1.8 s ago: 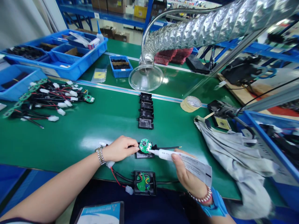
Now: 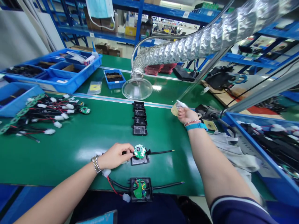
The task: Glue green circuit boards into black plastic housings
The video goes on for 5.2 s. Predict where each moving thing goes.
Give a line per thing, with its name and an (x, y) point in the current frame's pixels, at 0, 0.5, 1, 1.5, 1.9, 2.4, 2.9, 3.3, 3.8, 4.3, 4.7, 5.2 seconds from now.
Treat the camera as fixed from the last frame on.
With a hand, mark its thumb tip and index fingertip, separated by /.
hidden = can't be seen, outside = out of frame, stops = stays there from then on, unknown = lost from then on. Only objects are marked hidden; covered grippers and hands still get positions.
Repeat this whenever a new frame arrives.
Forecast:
green circuit board with wires: (139, 151) (141, 154) (140, 156) (139, 156) (139, 157) (140, 158) (140, 157) (139, 157) (138, 158) stops
left hand: (132, 155)/(133, 156) (131, 153)/(137, 153) (130, 151)/(136, 154) (133, 167)/(136, 156) (134, 165)/(136, 155) (134, 165)/(136, 155) (134, 164)/(137, 155) (133, 163)/(137, 155) (130, 162)/(138, 153) (127, 147)/(125, 149) (128, 154)/(127, 155) (128, 154)/(127, 156)
right hand: (182, 104)/(180, 106) (154, 150)/(151, 152) (156, 159)/(152, 160) (152, 156)/(151, 160) (153, 158)/(151, 162) (154, 160)/(151, 165) (151, 157)/(149, 161) (146, 164)/(144, 159) (144, 166)/(141, 162) (143, 164)/(140, 162) (142, 164)/(138, 158) (139, 163)/(135, 153)

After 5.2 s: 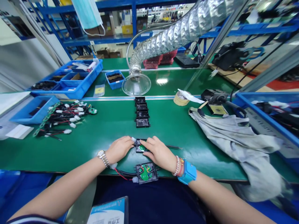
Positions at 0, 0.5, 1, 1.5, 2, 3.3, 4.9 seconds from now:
green circuit board with wires: (142, 146) (141, 145) (141, 145) (144, 145) (149, 164) (146, 162) (146, 162)
black plastic housing: (142, 146) (142, 145) (142, 145) (144, 146) (149, 166) (146, 162) (146, 162)
black plastic housing: (143, 123) (143, 123) (143, 123) (143, 123) (143, 123) (142, 122) (145, 143)
left hand: (133, 143)/(133, 145) (133, 144)/(134, 146) (132, 144)/(132, 147) (134, 148)/(135, 143) (112, 163)/(113, 155) (125, 137)/(125, 133) (76, 110)/(75, 105)
right hand: (143, 150)/(139, 141) (144, 150)/(140, 142) (144, 151)/(141, 142) (150, 153)/(144, 138) (155, 170)/(147, 154) (146, 125)/(144, 128) unknown

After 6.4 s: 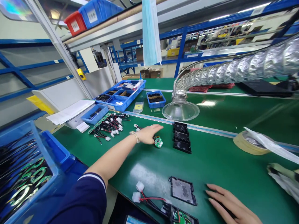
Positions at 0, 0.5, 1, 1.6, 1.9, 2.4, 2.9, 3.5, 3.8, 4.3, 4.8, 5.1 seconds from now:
white glue tube: (270, 145) (270, 145) (270, 145) (270, 145) (270, 145) (270, 145) (270, 145) (270, 145) (270, 145) (270, 145) outside outside
green circuit board with wires: hidden hidden (107, 99) (158, 141) (155, 129) (156, 115) (180, 129) (179, 134) (177, 159) (177, 161) (178, 162) (178, 165)
bunch of wired green circuit boards: (158, 142) (155, 130) stops
left hand: (150, 134)/(160, 125) (123, 110)/(123, 109) (113, 97)/(116, 97) (156, 141)/(162, 132) (146, 124)/(148, 118) (162, 119)/(158, 118) (181, 133)/(189, 130) (180, 140)/(178, 138) (169, 159)/(164, 162) (173, 162)/(169, 167) (174, 163)/(170, 169) (174, 167)/(171, 172)
right hand: (211, 205)/(205, 193) (208, 199)/(203, 191) (210, 198)/(203, 193) (210, 198)/(201, 192) (210, 197)/(201, 192) (202, 172)/(194, 164) (190, 147)/(183, 144) (192, 145)/(187, 148) (198, 166)/(192, 164) (256, 146)/(245, 154) outside outside/(284, 183)

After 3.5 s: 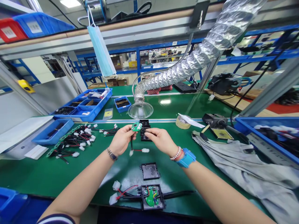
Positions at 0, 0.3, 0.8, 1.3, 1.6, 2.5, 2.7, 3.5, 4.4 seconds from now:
white glue tube: (191, 121) (191, 121) (191, 121) (206, 120) (192, 132) (170, 148) (172, 150) (174, 154) hidden
green circuit board with wires: (137, 127) (141, 148) (143, 150) (143, 150) (143, 152) (144, 154) stops
left hand: (138, 131)/(137, 131) (135, 150)/(133, 154) (139, 151)/(138, 157) (139, 152)/(139, 158) (140, 155)/(139, 160) (140, 157)/(140, 163) (140, 157)/(141, 162) (140, 157)/(141, 162) (140, 157)/(140, 160)
right hand: (146, 132)/(144, 136) (154, 147)/(152, 148) (181, 124)/(178, 130) (209, 118)/(200, 125) (190, 123)/(188, 138) (162, 144)/(159, 148) (162, 146)/(160, 150) (163, 151)/(163, 150) unknown

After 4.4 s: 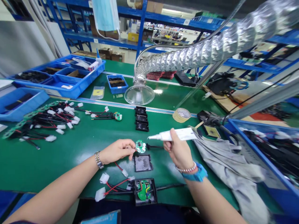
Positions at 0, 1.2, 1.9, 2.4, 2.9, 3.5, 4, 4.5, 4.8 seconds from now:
green circuit board with wires: (141, 147) (145, 163) (144, 163) (143, 162) (144, 163) (145, 163) (145, 163) (143, 164) (142, 163)
left hand: (136, 150)/(135, 151) (132, 157)/(141, 162) (136, 170)/(142, 162) (138, 172)/(141, 162) (139, 172)/(142, 165) (138, 171)/(141, 166) (138, 171)/(141, 167) (138, 171)/(141, 166) (129, 159)/(135, 152)

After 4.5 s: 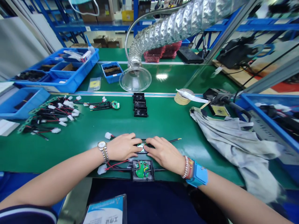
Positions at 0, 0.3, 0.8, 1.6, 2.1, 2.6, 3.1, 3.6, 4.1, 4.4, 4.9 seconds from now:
black plastic housing: (143, 147) (142, 146) (142, 147) (141, 146) (141, 146) (141, 146) (143, 147) (144, 146) (143, 150) (142, 159) (142, 159)
green circuit board with wires: (142, 147) (141, 146) (142, 147) (141, 146) (141, 146) (141, 147) (143, 147) (145, 146) (143, 150) (142, 159) (142, 159)
black plastic housing: (141, 113) (141, 113) (141, 113) (141, 113) (141, 113) (141, 113) (141, 113) (141, 113) (141, 113) (141, 113) (141, 130)
left hand: (137, 154)/(141, 150) (127, 143)/(134, 137) (132, 141)/(132, 143) (130, 147)/(130, 149) (131, 144)/(131, 147) (130, 146)/(131, 146) (130, 148)/(132, 141) (141, 153)/(148, 147) (134, 156)/(144, 145) (128, 150)/(138, 144) (111, 108)/(111, 106)
right hand: (147, 152)/(145, 148) (148, 152)/(141, 149) (147, 151)/(143, 148) (146, 151)/(137, 145) (145, 150)/(138, 142) (145, 152)/(139, 142) (150, 153)/(144, 141) (153, 145)/(152, 148) (153, 148)/(152, 152) (152, 147)/(149, 148) (148, 130)/(143, 134)

